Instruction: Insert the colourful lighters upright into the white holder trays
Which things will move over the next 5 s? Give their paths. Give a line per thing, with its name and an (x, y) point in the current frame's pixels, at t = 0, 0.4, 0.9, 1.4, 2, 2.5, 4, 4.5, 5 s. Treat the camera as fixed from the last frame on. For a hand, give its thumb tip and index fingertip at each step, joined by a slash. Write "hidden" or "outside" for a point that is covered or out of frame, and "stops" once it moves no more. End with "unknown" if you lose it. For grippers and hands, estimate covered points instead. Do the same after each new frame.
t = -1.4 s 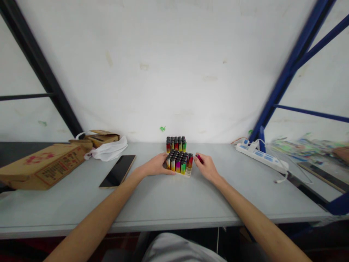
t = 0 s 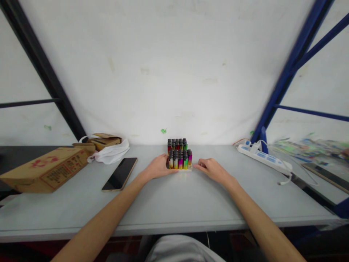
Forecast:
white holder tray: (179, 168) (177, 164) (177, 164) (177, 165) (184, 172) (184, 172) (184, 172) (170, 166) (171, 167)
bunch of colourful lighters: (180, 159) (177, 155) (177, 155) (177, 157) (184, 164) (183, 164) (184, 162) (171, 156) (172, 157)
bunch of colourful lighters: (177, 144) (177, 144) (177, 144) (178, 143) (184, 148) (183, 147) (205, 155) (203, 154) (202, 157)
left hand: (178, 171)/(173, 163) (177, 166)/(168, 163) (167, 144)/(168, 144) (167, 134)/(175, 138) (170, 140)/(178, 142) (167, 148)/(165, 155) (186, 168)/(184, 156) (171, 161)/(169, 151) (179, 152)/(178, 137)
right hand: (194, 166)/(198, 170) (193, 166)/(197, 172) (193, 141)/(189, 144) (187, 136)/(176, 140) (197, 142)/(187, 143) (199, 150)/(201, 157) (194, 145)/(196, 146) (194, 152)/(196, 145) (191, 149)/(198, 148)

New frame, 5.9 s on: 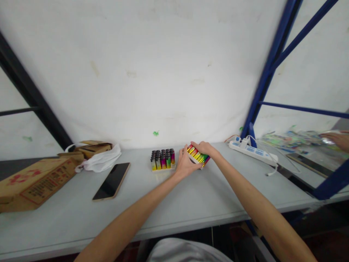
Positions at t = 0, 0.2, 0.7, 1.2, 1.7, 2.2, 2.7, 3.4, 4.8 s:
bunch of colourful lighters: (198, 154) (200, 158) (204, 166) (202, 162) (204, 160) (202, 162) (204, 162) (206, 163) (212, 165)
left hand: (202, 165)/(189, 144) (201, 168)/(191, 145) (203, 170)/(198, 147) (202, 168)/(196, 150) (204, 168)/(197, 152) (202, 169)/(193, 151) (202, 168)/(193, 152) (195, 172)/(193, 152) (192, 170)/(192, 153)
right hand: (189, 142)/(196, 147) (194, 144)/(196, 144) (192, 149)/(193, 151) (196, 149)/(197, 153) (205, 147)/(206, 153) (208, 151)/(208, 154) (204, 149)/(201, 148) (196, 155)/(195, 159) (194, 160)/(191, 158)

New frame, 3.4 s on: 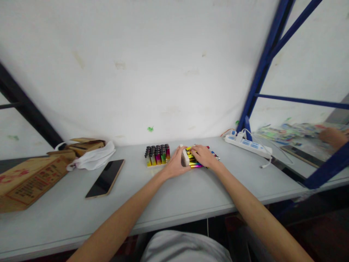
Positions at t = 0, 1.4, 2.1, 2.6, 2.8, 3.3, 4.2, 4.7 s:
white holder tray: (158, 165) (158, 165) (158, 165) (158, 165) (158, 165) (155, 165) (177, 159) (182, 153)
white holder tray: (185, 157) (183, 157) (180, 154) (177, 150) (158, 133) (137, 150) (155, 151) (155, 151)
bunch of colourful lighters: (158, 154) (158, 154) (158, 154) (158, 154) (158, 154) (152, 158) (180, 153) (193, 157)
bunch of colourful lighters: (200, 158) (206, 159) (206, 159) (205, 159) (205, 159) (207, 172) stops
left hand: (190, 167)/(188, 147) (187, 165)/(187, 148) (182, 160)/(184, 148) (179, 153)/(183, 139) (159, 138)/(161, 127) (139, 145)/(133, 142) (188, 167)/(173, 143) (187, 162)/(182, 140)
right hand: (191, 151)/(190, 154) (189, 155)/(186, 154) (185, 157)/(185, 154) (185, 163)/(185, 160) (186, 160)/(181, 153) (143, 162)/(146, 147) (173, 141)/(182, 145) (179, 141)/(181, 141)

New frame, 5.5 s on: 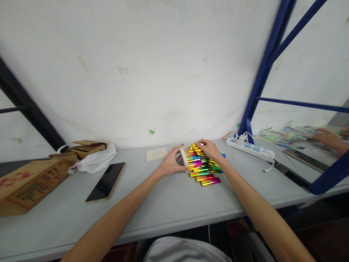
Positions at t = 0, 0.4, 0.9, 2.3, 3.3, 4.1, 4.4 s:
bunch of colourful lighters: (196, 158) (199, 157) (199, 158) (201, 160) (203, 160) (206, 160) (207, 160)
right hand: (196, 143)/(196, 145) (206, 145)/(204, 147) (205, 148)/(205, 149) (196, 148)/(194, 150) (193, 153)/(192, 153) (189, 155)/(188, 155) (188, 161)/(185, 157)

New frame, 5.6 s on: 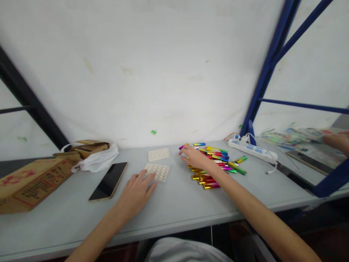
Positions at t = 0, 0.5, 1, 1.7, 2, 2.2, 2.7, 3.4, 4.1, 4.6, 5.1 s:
white holder tray: (156, 172) (153, 162) (160, 149) (157, 150) stops
white holder tray: (159, 154) (168, 150) (170, 168) (172, 170) (176, 169) stops
blue and gold lighter: (199, 144) (199, 144) (199, 144) (199, 144) (194, 135) (188, 142) (185, 153) (184, 155) stops
left hand: (154, 182)/(156, 174) (147, 168)/(152, 164) (156, 155)/(157, 149) (165, 181)/(164, 169) (167, 180)/(167, 167) stops
right hand: (181, 156)/(179, 155) (178, 150)/(176, 150) (183, 166)/(182, 168) (201, 145)/(199, 144) (196, 133)/(194, 137) (188, 138)/(188, 142) (180, 146)/(180, 150) (181, 149)/(185, 158) (181, 145)/(185, 160) (181, 148)/(185, 160) (181, 146)/(181, 160)

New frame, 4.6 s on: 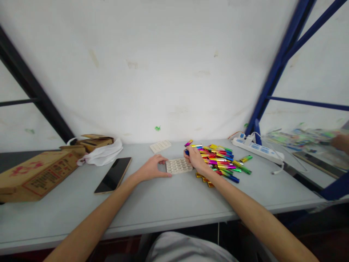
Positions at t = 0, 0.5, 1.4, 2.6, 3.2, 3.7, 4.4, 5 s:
blue and gold lighter: (187, 153) (186, 151) (171, 156) stops
magenta and gold lighter: (189, 143) (189, 143) (189, 143) (187, 143) (184, 141) (185, 149) (183, 155) (182, 155)
right hand: (185, 145)/(189, 157) (184, 143)/(184, 157) (171, 156)/(171, 155) (189, 146)/(185, 147) (181, 139)/(183, 137) (177, 147)/(184, 156) (177, 154)/(182, 160) (175, 152)/(183, 160)

